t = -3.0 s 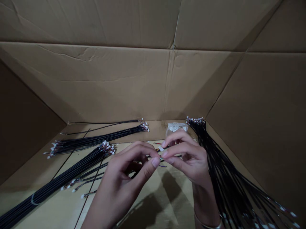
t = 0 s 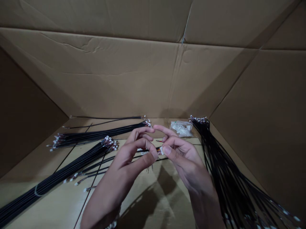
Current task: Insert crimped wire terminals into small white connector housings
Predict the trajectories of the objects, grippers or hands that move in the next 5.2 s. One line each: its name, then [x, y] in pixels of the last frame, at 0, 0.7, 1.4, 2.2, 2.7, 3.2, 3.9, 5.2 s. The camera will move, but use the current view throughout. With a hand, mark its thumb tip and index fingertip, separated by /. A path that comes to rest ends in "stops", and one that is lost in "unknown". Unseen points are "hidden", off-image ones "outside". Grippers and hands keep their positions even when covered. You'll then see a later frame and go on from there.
small white connector housing: [162, 151] [161, 150] [159, 151] [160, 150] [165, 148] [166, 156] [161, 149] [153, 148]
left hand: [157, 147]/[156, 155] [158, 147]/[156, 152] [160, 149]/[155, 154] [160, 148]/[156, 160] [154, 151]/[159, 154] [164, 153]/[165, 161] [158, 152]/[161, 155] [153, 150]/[152, 156]
right hand: [159, 146]/[161, 155] [159, 145]/[160, 154] [156, 147]/[159, 158] [160, 144]/[159, 158] [163, 142]/[162, 156] [161, 160]/[162, 155] [158, 144]/[163, 154] [152, 143]/[156, 151]

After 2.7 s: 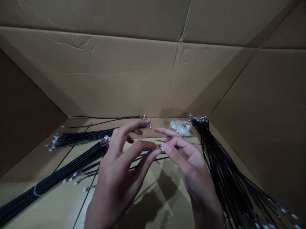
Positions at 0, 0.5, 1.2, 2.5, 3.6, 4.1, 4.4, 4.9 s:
small white connector housing: [163, 147] [164, 155] [159, 147] [151, 147] [165, 141] [161, 143] stops
black cable with colored crimped wires: [151, 151] [152, 154] [152, 156] [147, 157] [158, 151] [154, 154] [153, 154] [150, 157]
left hand: [153, 150]/[157, 152] [162, 152]/[163, 160] [156, 151]/[159, 154] [152, 149]/[151, 155] [162, 143]/[164, 148] [159, 146]/[157, 155] [156, 146]/[156, 154] [156, 145]/[156, 153]
right hand: [161, 141]/[161, 155] [159, 159]/[160, 154] [157, 143]/[161, 153] [151, 142]/[154, 150] [165, 136]/[166, 145] [161, 139]/[164, 145] [160, 138]/[162, 146] [159, 141]/[160, 150]

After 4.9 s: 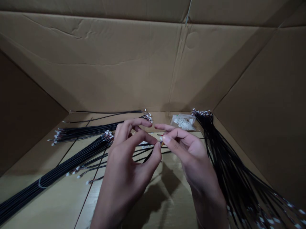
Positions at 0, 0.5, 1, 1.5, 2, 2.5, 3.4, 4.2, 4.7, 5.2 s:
small white connector housing: [161, 138] [165, 136] [169, 138] [168, 135] [169, 138] [168, 136] [178, 135] [175, 135] [173, 133] [164, 123]
black cable with colored crimped wires: [152, 153] [155, 148] [155, 149] [154, 147] [155, 148] [155, 146] [160, 146] [158, 143] [160, 138] [155, 132]
left hand: [158, 140]/[158, 148] [161, 140]/[163, 143] [161, 143]/[167, 146] [158, 139]/[165, 142] [163, 142]/[169, 147] [163, 139]/[168, 143] [173, 149]/[170, 142] [157, 148]/[154, 143] [163, 148]/[168, 146] [153, 142]/[165, 141]
right hand: [161, 135]/[162, 145] [163, 131]/[165, 141] [168, 135]/[169, 146] [166, 133]/[168, 144] [168, 134]/[170, 146] [166, 133]/[167, 144] [176, 135]/[174, 144] [172, 144]/[171, 148] [181, 144]/[175, 152] [173, 140]/[170, 151]

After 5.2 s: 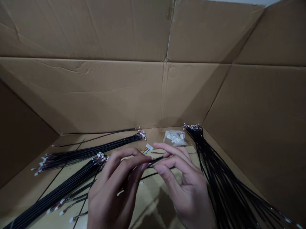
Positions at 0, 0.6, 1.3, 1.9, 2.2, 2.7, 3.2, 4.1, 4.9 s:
small white connector housing: [149, 147] [152, 151] [146, 150] [158, 164] [158, 165] [156, 167] [157, 168] [163, 165] [162, 166]
black cable with colored crimped wires: [142, 156] [144, 160] [139, 160] [146, 169] [146, 168] [145, 168] [146, 168] [150, 168] [151, 166]
left hand: [140, 166]/[150, 164] [143, 167]/[152, 169] [139, 162]/[145, 168] [150, 175]/[155, 176] [147, 173]/[151, 176] [144, 173]/[150, 174] [144, 173]/[151, 173] [147, 176]/[158, 176] [139, 163]/[146, 165]
right hand: [157, 161]/[154, 173] [156, 162]/[153, 167] [153, 166]/[150, 174] [156, 158]/[155, 168] [155, 160]/[157, 167] [153, 164]/[151, 168] [153, 163]/[155, 175] [160, 159]/[155, 159] [158, 161]/[155, 161]

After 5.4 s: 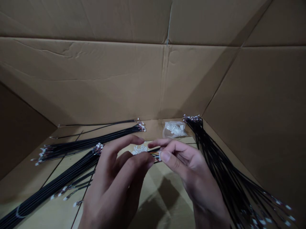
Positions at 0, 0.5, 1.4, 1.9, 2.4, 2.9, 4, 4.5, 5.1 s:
left hand: [136, 156]/[143, 160] [138, 155]/[150, 154] [141, 161]/[152, 159] [140, 160]/[153, 160] [142, 160]/[154, 156] [139, 161]/[153, 161] [138, 173]/[151, 159] [138, 158]/[151, 155] [141, 159]/[154, 156]
right hand: [157, 149]/[158, 162] [157, 147]/[156, 163] [158, 151]/[160, 165] [155, 154]/[158, 166] [155, 153]/[160, 160] [154, 153]/[157, 158] [156, 153]/[159, 160] [154, 149]/[156, 156] [155, 148]/[156, 154]

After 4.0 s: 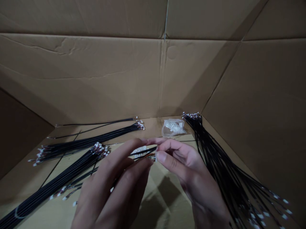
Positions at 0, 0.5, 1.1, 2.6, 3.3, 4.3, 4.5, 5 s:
left hand: [135, 172]/[148, 158] [136, 157]/[149, 154] [138, 158]/[152, 155] [142, 160]/[151, 164] [138, 158]/[152, 160] [142, 161]/[155, 162] [142, 160]/[153, 161] [142, 158]/[155, 158]
right hand: [153, 152]/[157, 158] [152, 148]/[153, 155] [152, 147]/[153, 153] [151, 149]/[153, 154] [153, 150]/[158, 156] [156, 152]/[162, 158] [155, 152]/[161, 157] [153, 150]/[157, 160]

